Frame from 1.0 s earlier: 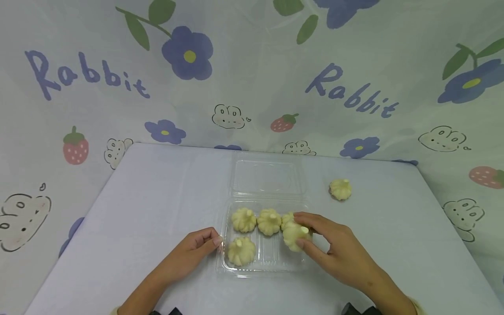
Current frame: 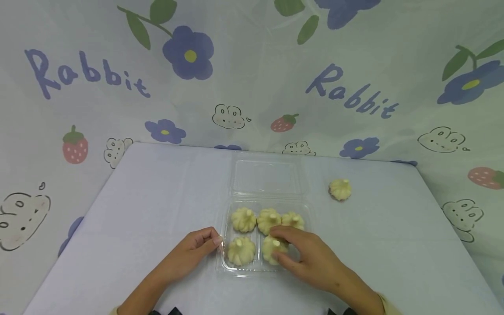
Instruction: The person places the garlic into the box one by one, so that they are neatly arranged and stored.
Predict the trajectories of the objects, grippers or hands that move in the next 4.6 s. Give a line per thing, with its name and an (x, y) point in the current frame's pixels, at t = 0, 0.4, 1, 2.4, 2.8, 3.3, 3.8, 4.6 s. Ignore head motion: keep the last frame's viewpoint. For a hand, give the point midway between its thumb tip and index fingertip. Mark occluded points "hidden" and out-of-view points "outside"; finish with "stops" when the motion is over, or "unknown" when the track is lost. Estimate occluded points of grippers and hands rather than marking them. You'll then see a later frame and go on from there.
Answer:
right hand: (267, 247) (263, 251) (258, 255) (262, 253) (262, 253) (265, 251) (268, 251) (269, 253)

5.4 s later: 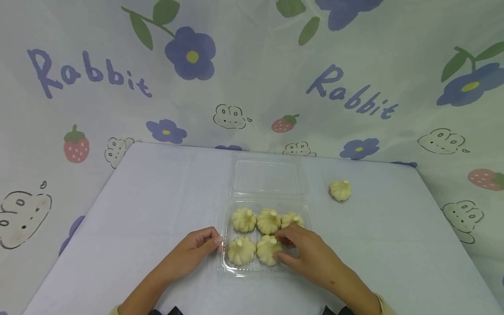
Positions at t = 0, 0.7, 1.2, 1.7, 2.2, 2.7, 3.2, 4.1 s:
right hand: (270, 252) (272, 250) (280, 247) (295, 236) (311, 224) (322, 215) (337, 203) (346, 188)

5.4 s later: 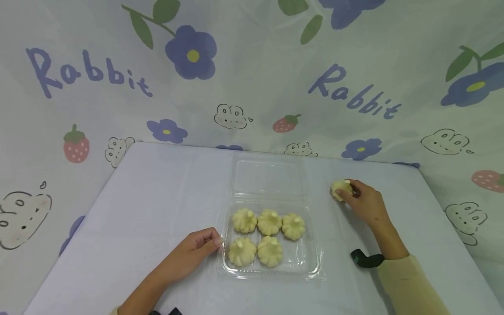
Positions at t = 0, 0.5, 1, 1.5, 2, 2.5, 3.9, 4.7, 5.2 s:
white garlic bulb: (341, 190) (341, 190) (340, 190) (340, 190) (341, 191) (344, 188) (338, 199) (323, 230) (312, 241)
right hand: (340, 186) (339, 186) (338, 188) (338, 189) (340, 189) (343, 188) (333, 201) (317, 232) (307, 244)

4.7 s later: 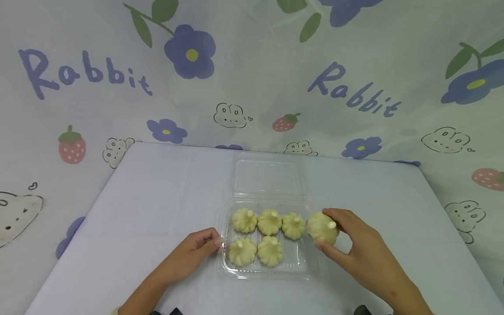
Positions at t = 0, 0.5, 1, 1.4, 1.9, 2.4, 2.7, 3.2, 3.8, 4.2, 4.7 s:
white garlic bulb: (323, 228) (312, 239) (304, 247) (299, 250) stops
right hand: (317, 231) (307, 243) (299, 250) (294, 255) (293, 252) (292, 254) (291, 256) (291, 256) (293, 251) (294, 246) (299, 240)

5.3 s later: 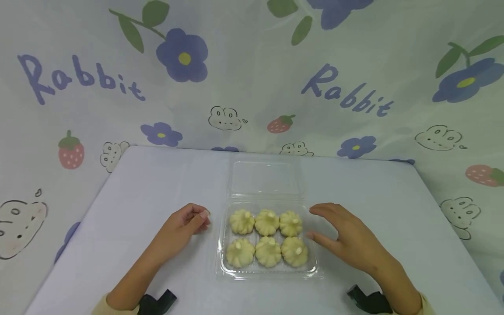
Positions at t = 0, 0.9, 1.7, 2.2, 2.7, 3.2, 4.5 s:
left hand: (202, 216) (215, 191) (222, 183) (222, 183) (222, 181) (222, 177) (215, 210)
right hand: (307, 226) (316, 190) (306, 179) (303, 182) (303, 182) (305, 178) (320, 210)

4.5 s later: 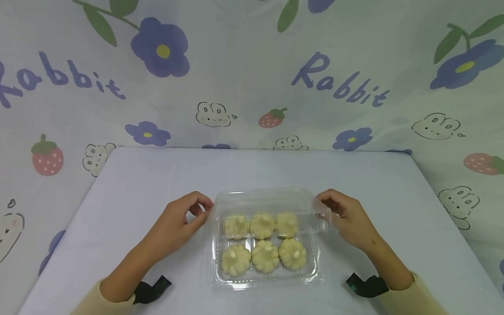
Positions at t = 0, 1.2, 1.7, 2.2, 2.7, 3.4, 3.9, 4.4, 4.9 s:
left hand: (205, 213) (205, 246) (204, 260) (203, 269) (203, 288) (202, 293) (201, 293) (202, 291) (202, 285)
right hand: (314, 208) (315, 247) (318, 254) (318, 264) (321, 280) (324, 287) (324, 286) (323, 282) (321, 278)

